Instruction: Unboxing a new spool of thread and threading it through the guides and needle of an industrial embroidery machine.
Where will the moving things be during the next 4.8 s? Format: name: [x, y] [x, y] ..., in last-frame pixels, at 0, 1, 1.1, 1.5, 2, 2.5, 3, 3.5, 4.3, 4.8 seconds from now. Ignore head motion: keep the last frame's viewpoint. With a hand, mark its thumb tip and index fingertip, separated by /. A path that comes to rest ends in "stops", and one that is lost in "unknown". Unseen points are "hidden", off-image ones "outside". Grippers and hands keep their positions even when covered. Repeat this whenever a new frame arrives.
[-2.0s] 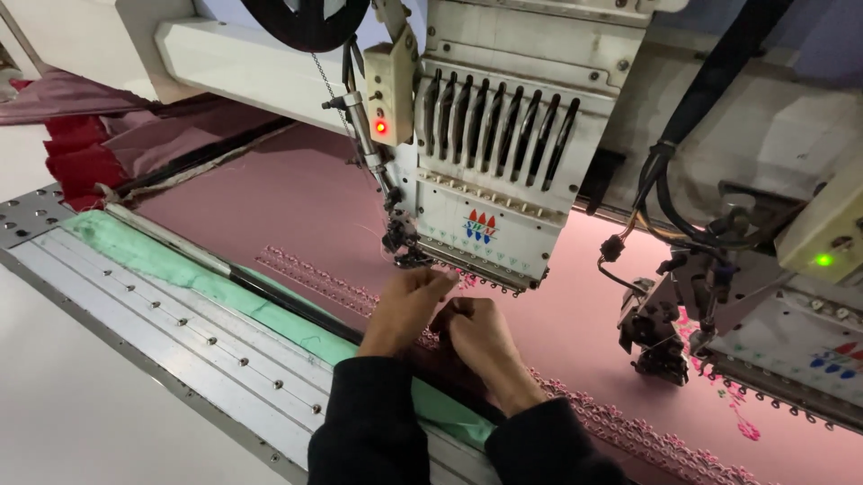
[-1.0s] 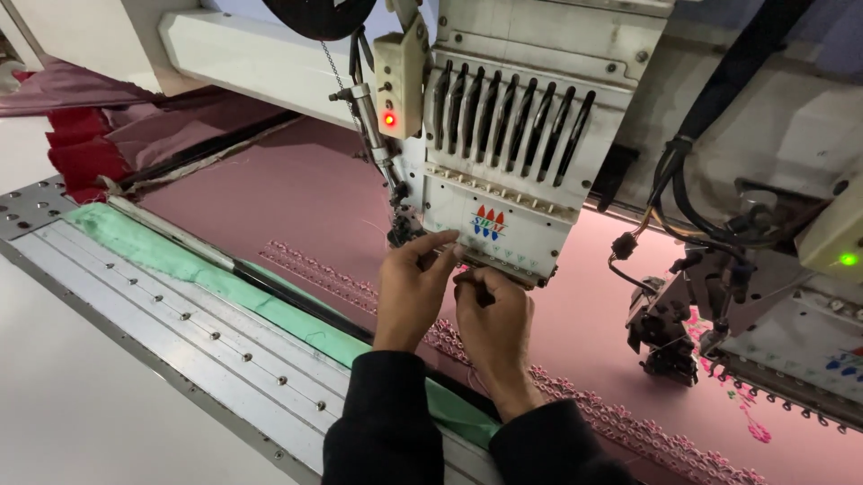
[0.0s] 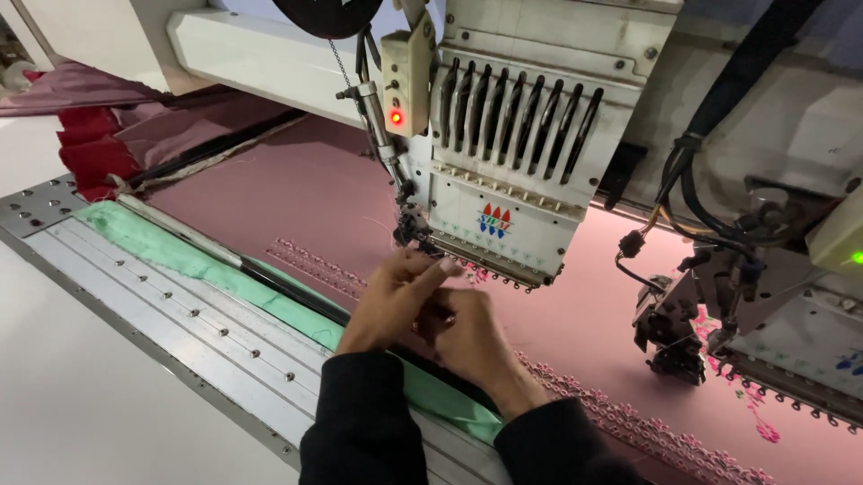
thin pink embroidery thread: [446, 280] [448, 270] [448, 270] [430, 283] [433, 287] [436, 274] [471, 262] [470, 262] [471, 263] [449, 292]
left hand: [459, 271]/[461, 279] [455, 294]/[469, 295] [449, 291]/[463, 297] [440, 269]/[434, 290] [431, 291]/[425, 295] [429, 279]/[427, 279] [462, 267]/[460, 272] [469, 254]/[465, 261] [471, 267]/[467, 269] [439, 295]/[436, 296]
right hand: [423, 316]/[414, 315] [454, 259]/[442, 257] [449, 266]/[439, 263] [426, 308]/[417, 304] [434, 301]/[428, 294] [442, 278]/[436, 271] [495, 267]/[488, 260] [489, 270]/[483, 265] [488, 267]/[483, 259] [461, 307]/[443, 294]

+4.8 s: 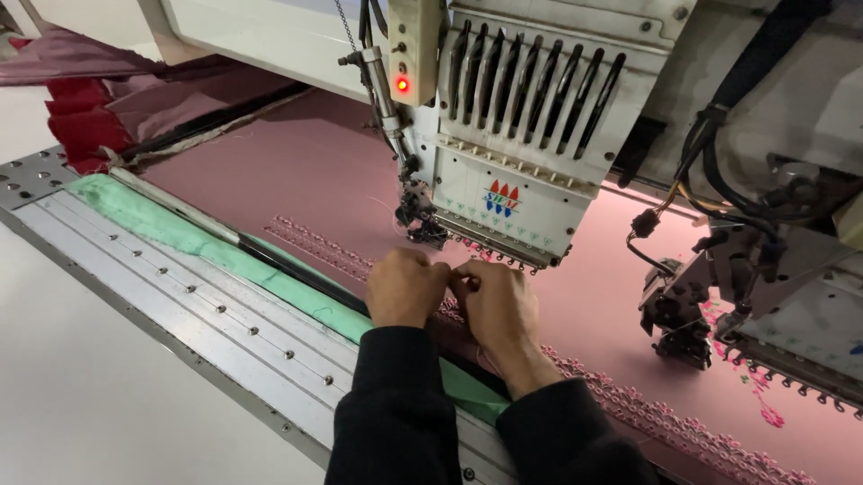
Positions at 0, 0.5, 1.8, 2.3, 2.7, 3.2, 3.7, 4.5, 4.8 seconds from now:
thin pink embroidery thread: [452, 273] [470, 264] [462, 259] stops
left hand: [441, 276]/[438, 277] [456, 267]/[461, 260] [436, 253]/[440, 250] [428, 253]/[435, 249] [411, 249]/[419, 243] [436, 257]/[442, 253] [445, 258]/[443, 254] stops
right hand: [464, 288]/[446, 274] [483, 279]/[483, 274] [483, 279]/[478, 280] [484, 279]/[482, 280] stops

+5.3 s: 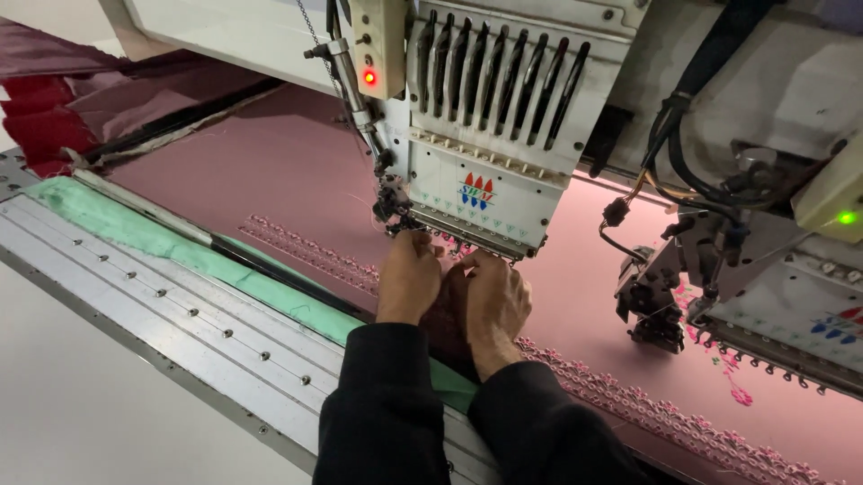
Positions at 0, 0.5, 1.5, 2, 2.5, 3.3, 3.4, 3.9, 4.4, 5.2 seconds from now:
thin pink embroidery thread: [446, 248] [450, 250] [450, 249] [438, 252] [448, 256] [449, 264] [456, 251] [455, 247] [442, 263] [402, 281]
left hand: [429, 252]/[432, 242] [439, 253]/[439, 245] [433, 257]/[436, 250] [392, 231]/[383, 235] [428, 261]/[429, 274] [443, 262]/[435, 265] [452, 235]/[464, 240] [447, 230]/[460, 225] [419, 268]/[424, 253] [371, 265]/[367, 251]
right hand: [469, 270]/[464, 269] [469, 267]/[467, 268] [474, 269]/[459, 262] [461, 271]/[463, 272] [457, 279]/[457, 276] [454, 279]/[455, 280] [455, 280]/[455, 279] [450, 278]/[454, 279] [451, 275]/[450, 265] [411, 286]/[409, 282]

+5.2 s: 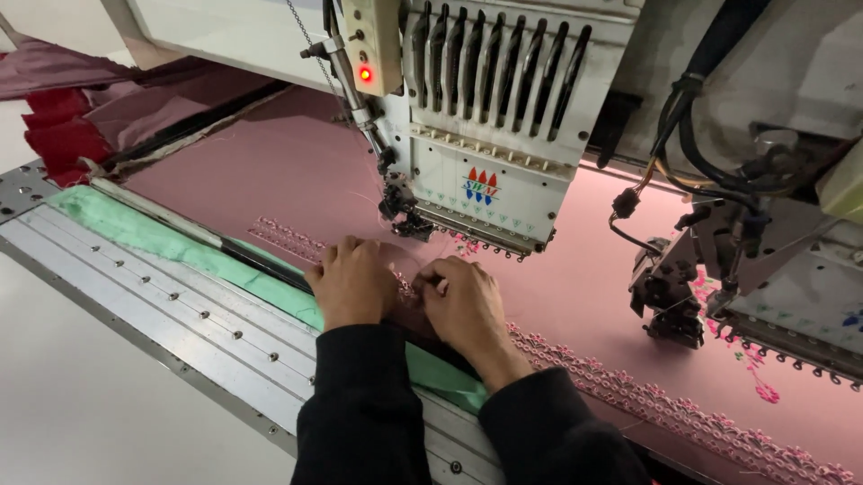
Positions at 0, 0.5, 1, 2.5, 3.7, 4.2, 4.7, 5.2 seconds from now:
thin pink embroidery thread: [413, 279] [422, 268] [429, 262] [420, 267] [438, 266] [431, 273] [427, 264] [421, 267]
left hand: [382, 263]/[378, 250] [401, 224]/[403, 226] [415, 236]/[416, 234] [396, 217]/[387, 219] [429, 247]/[424, 254] [401, 288]/[412, 277] [390, 256]/[388, 250] [372, 251]/[395, 236]
right hand: [422, 284]/[420, 279] [422, 289]/[427, 292] [426, 288]/[429, 292] [434, 290]/[434, 288] [445, 283]/[431, 248] [450, 267]/[449, 259] [457, 275]/[455, 257] [452, 275]/[442, 262]

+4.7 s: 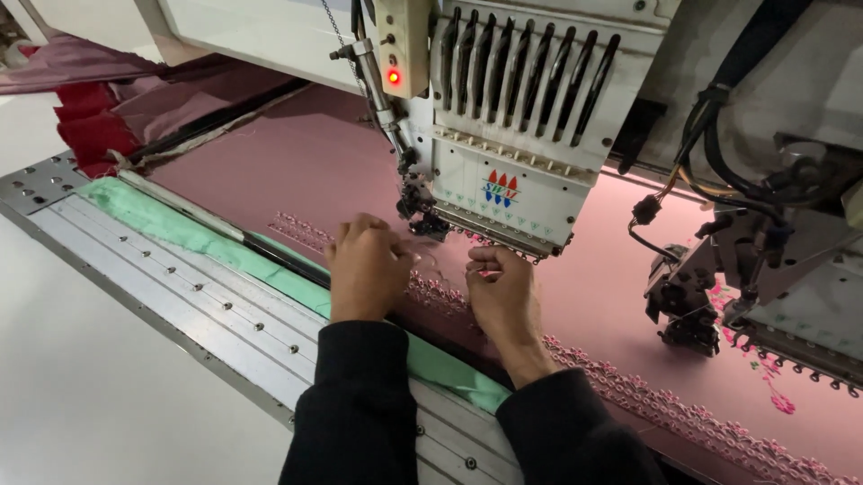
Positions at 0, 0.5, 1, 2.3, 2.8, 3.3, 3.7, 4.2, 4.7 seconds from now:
thin pink embroidery thread: [440, 265] [435, 267] [428, 277] [454, 280] [498, 323] [471, 322] [485, 309] [497, 312] [509, 336]
left hand: [403, 256]/[401, 250] [387, 251]/[409, 236] [428, 262]/[427, 272] [380, 277]/[393, 253] [391, 262]/[399, 249] [406, 258]/[401, 241] [407, 259]/[405, 240] [402, 257]/[412, 243] [398, 249]/[411, 244]
right hand: [470, 277]/[468, 259] [465, 277]/[455, 264] [425, 282]/[455, 248] [463, 286]/[453, 282] [514, 367]/[491, 338] [477, 345]/[473, 329] [501, 291]/[493, 287] [498, 310]/[490, 304] [522, 332]/[506, 342]

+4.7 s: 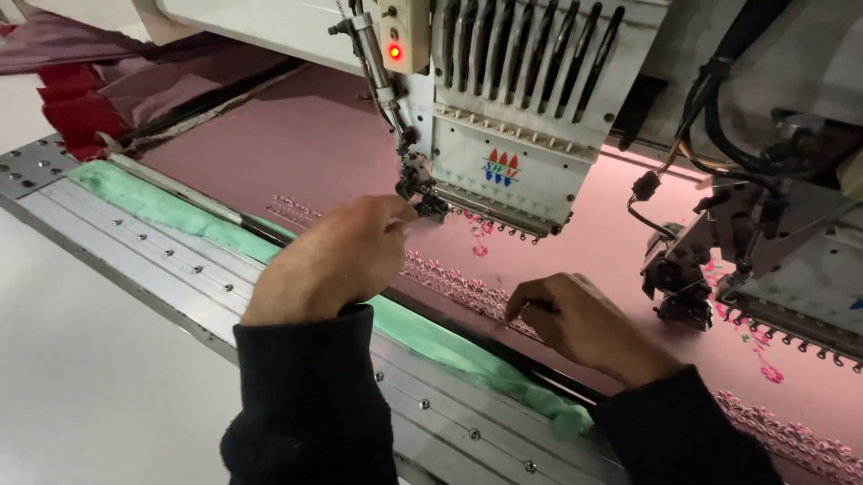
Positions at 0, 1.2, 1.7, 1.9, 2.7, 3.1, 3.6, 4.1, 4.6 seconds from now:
thin pink embroidery thread: [510, 317] [519, 289] [512, 304] [516, 295] [500, 291] [473, 296] [482, 299] [511, 290] [611, 384]
left hand: [401, 230]/[412, 226] [414, 235]/[418, 221] [415, 227]/[422, 218] [412, 229]/[422, 219] [415, 227]/[426, 222] [421, 228]/[432, 229] [425, 234]/[434, 227] [420, 229]/[433, 235] [455, 240]/[449, 227]
right hand: [522, 312]/[506, 322] [518, 291]/[519, 288] [520, 297]/[514, 293] [519, 291]/[512, 288] [513, 289]/[500, 289] [486, 302]/[475, 302] [481, 317]/[485, 299] [526, 315]/[525, 304] [624, 390]/[636, 396]

